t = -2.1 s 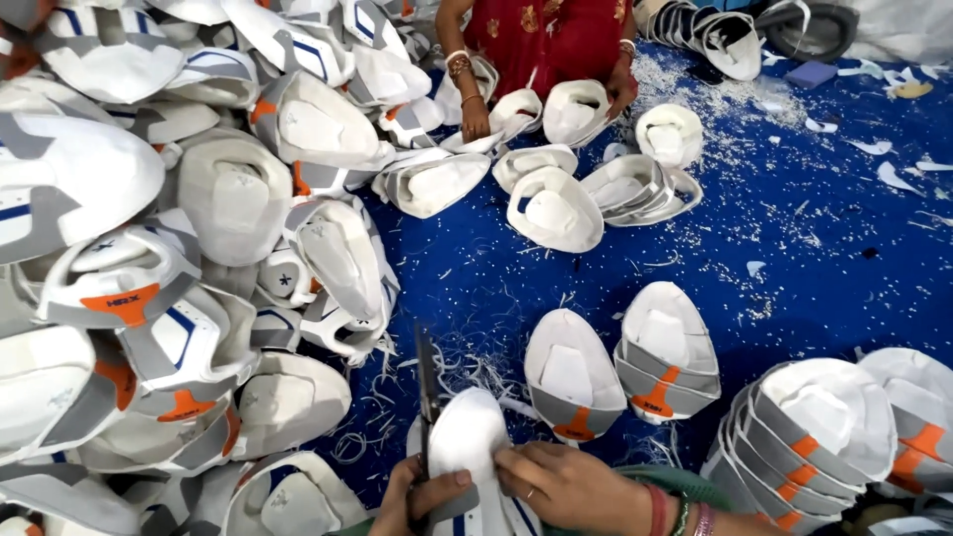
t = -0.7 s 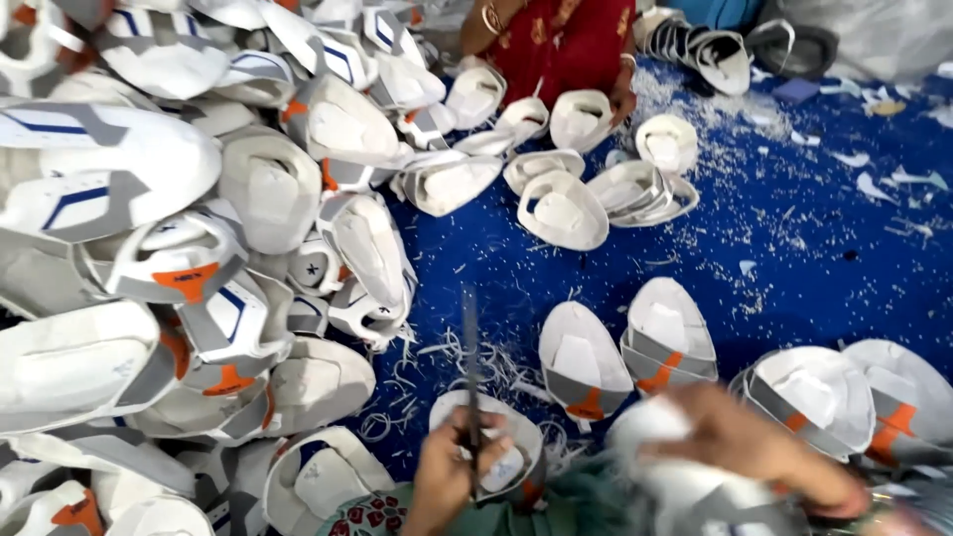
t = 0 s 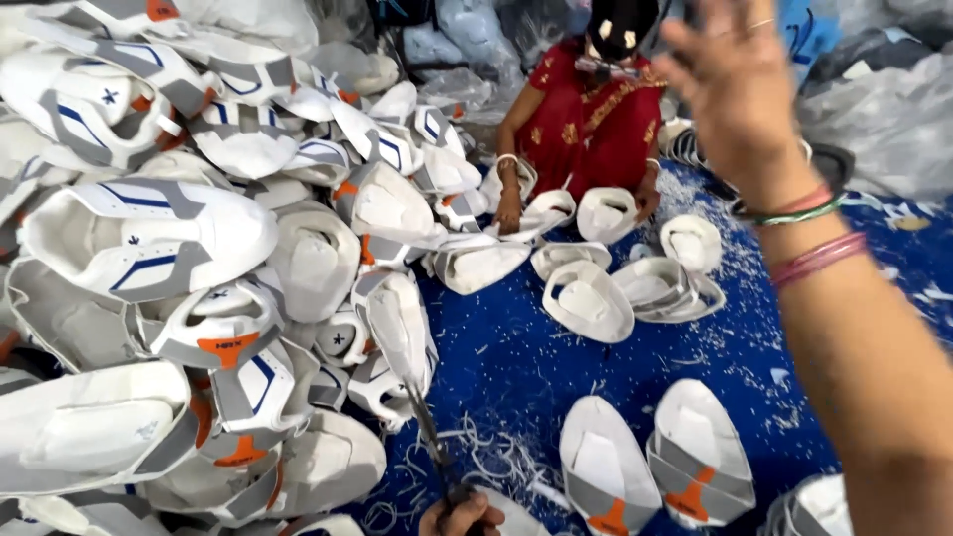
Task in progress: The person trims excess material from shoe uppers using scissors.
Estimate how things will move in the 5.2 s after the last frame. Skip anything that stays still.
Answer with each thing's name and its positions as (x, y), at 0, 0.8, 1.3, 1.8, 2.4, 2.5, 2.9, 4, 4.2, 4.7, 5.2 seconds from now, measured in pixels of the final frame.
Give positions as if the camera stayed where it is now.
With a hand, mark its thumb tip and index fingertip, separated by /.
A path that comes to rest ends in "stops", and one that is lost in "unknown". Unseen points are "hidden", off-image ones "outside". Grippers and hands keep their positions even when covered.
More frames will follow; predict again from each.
large black-handled scissors: (436, 451) (306, 484) (222, 517) (241, 481) (258, 455) (286, 448) (301, 447) (374, 426) (367, 423) (375, 427) (390, 422)
white and grey shoe upper: hidden hidden (351, 482) (370, 383) (348, 440) (381, 438) (422, 419) (466, 411) (465, 410) (465, 423) (462, 421)
left hand: (481, 488)/(486, 500) (401, 472)/(404, 461) (311, 475)/(321, 454) (328, 453)/(348, 444) (360, 470)/(350, 467) (375, 492)/(356, 479) (390, 490)/(372, 481) (449, 472)/(439, 483) (442, 466)/(439, 469) (424, 453)/(426, 469) (452, 475)/(453, 481)
right hand: (724, 50)/(696, 25) (473, 513)/(459, 494) (370, 499)/(365, 479) (426, 360)/(421, 357) (479, 385)/(472, 347) (462, 426)/(443, 381) (514, 442)/(491, 408) (564, 435)/(551, 419) (564, 435)/(551, 424) (561, 451)/(546, 443) (575, 456)/(563, 451)

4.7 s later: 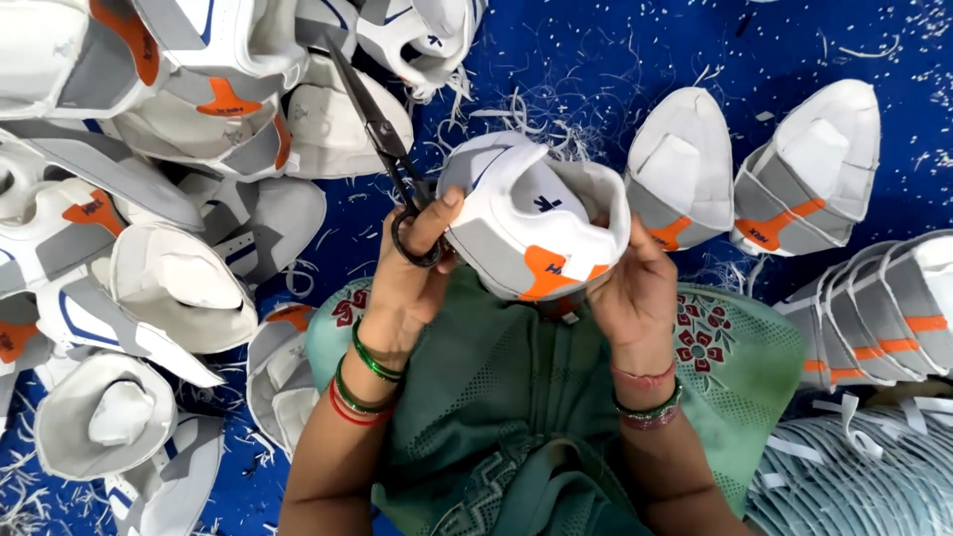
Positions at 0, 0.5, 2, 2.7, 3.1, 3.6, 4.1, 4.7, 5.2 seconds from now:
large black-handled scissors: (387, 143) (408, 144) (342, 132) (201, 171) (95, 250) (161, 173) (178, 131) (261, 144) (252, 125)
white and grey shoe upper: (536, 216) (551, 209) (506, 223) (535, 218) (522, 207) stops
white and grey shoe upper: (421, 42) (421, 42) (421, 42) (421, 42) (421, 42) outside (379, 122) (532, 164) (482, 222)
left hand: (452, 196)/(453, 215) (486, 239)/(485, 243) (426, 204)/(420, 202) (300, 194)/(339, 172) (232, 216)/(253, 181) (286, 172)/(305, 158) (323, 180)/(307, 196) (377, 173)/(352, 159) (357, 197)/(356, 196)
right hand: (630, 226)/(613, 211) (641, 232)/(627, 222) (504, 334)/(485, 296) (541, 297)/(540, 283) (457, 142)/(454, 112) (396, 8)/outside (451, 280)/(430, 220) (574, 210)/(557, 200) (536, 335)/(510, 294)

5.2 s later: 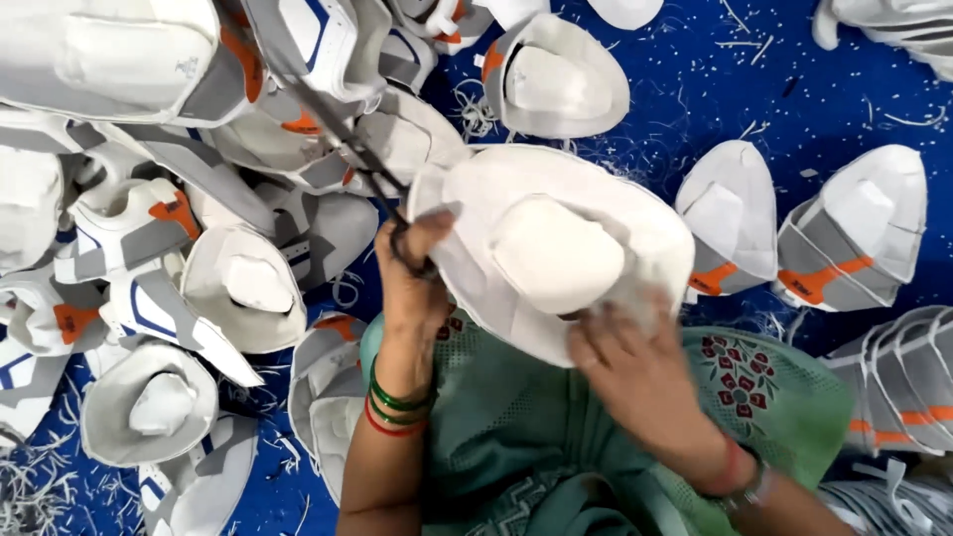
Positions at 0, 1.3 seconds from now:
large black-handled scissors: (357, 152) (411, 137)
white and grey shoe upper: (548, 253) (534, 297)
left hand: (439, 221)/(436, 221) (460, 233)/(444, 237)
right hand: (596, 365)/(574, 323) (577, 405)/(561, 378)

